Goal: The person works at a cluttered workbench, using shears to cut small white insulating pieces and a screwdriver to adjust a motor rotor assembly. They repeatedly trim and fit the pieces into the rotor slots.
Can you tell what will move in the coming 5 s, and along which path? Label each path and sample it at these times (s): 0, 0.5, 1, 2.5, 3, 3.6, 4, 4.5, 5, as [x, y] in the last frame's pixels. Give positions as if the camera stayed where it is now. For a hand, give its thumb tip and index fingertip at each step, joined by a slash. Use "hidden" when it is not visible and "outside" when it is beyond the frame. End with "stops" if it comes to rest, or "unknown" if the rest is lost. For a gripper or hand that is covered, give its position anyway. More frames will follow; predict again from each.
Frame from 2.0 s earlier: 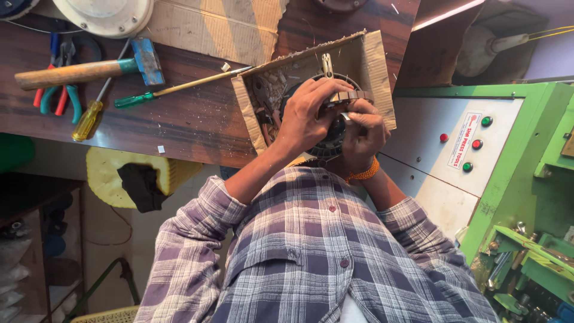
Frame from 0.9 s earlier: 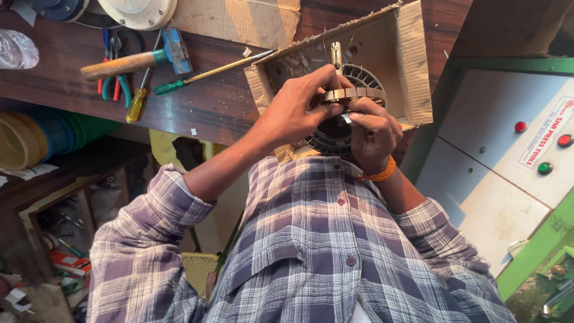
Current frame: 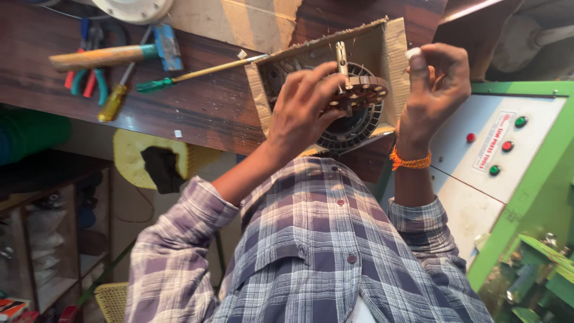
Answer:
small white insulating piece: [413, 53] [354, 37] [352, 32] [363, 153] stops
small green-handled screwdriver: hidden hidden hidden hidden hidden [443, 113] [393, 74] [380, 106] [363, 84]
left hand: [336, 108]/[343, 75] [322, 112]/[339, 83] [315, 95]/[323, 68] [267, 117]/[264, 101] [280, 124]/[297, 118] [327, 98]/[321, 63] [343, 94]/[344, 67] [357, 94]/[354, 67] [356, 94]/[352, 67]
right hand: [412, 55]/[424, 54] [358, 38]/[362, 34] [354, 33]/[359, 31] [370, 157]/[370, 151] [377, 136]/[377, 125] [437, 105]/[468, 73] [382, 68]/[408, 26] [377, 92]/[387, 65] [363, 76]/[367, 53]

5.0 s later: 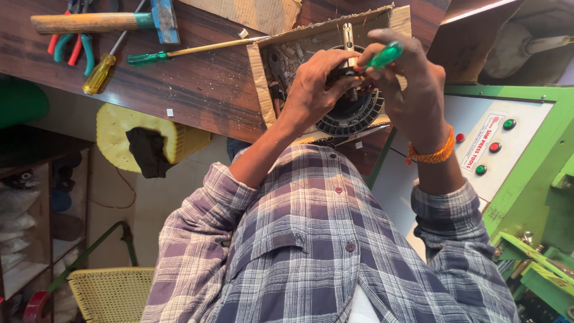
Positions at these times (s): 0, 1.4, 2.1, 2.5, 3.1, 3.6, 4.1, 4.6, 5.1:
copper-wound motor rotor with shaft: [352, 72] [323, 85] [349, 71] [354, 76] [360, 80] [380, 83] [366, 88] [353, 111] [347, 108]
small white insulating piece: [359, 145] [361, 143] [379, 69] [369, 74] [363, 69] [359, 71] [360, 86] hidden hidden
small green-handled screwdriver: [380, 59] [347, 146] stops
left hand: [358, 83]/[356, 54] [213, 75]/[249, 77] [345, 88]/[353, 40] [353, 84]/[357, 56] [362, 93]/[359, 73] [372, 91]/[368, 74] [371, 110]/[369, 78] [352, 132]/[351, 102] [353, 126]/[347, 103]
right hand: [369, 62]/[376, 37] [354, 150]/[358, 141] [377, 74]/[382, 68] [382, 86]/[377, 78] [381, 97]/[375, 90] [401, 94]/[391, 89] [386, 95]/[394, 85] [359, 128]/[369, 103] [354, 121]/[363, 104]

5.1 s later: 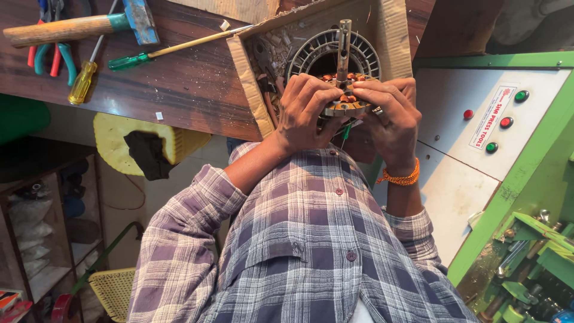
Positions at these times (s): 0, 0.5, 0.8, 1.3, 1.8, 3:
left hand: [349, 114]/[339, 91] [348, 120]/[340, 96] [351, 121]/[343, 101] [350, 122]/[343, 101] [348, 112]/[342, 89] [332, 105]/[341, 78]
right hand: [350, 109]/[357, 91] [350, 112]/[358, 96] [356, 114]/[362, 99] [361, 117]/[361, 98] [356, 109]/[363, 87] [381, 104]/[394, 84]

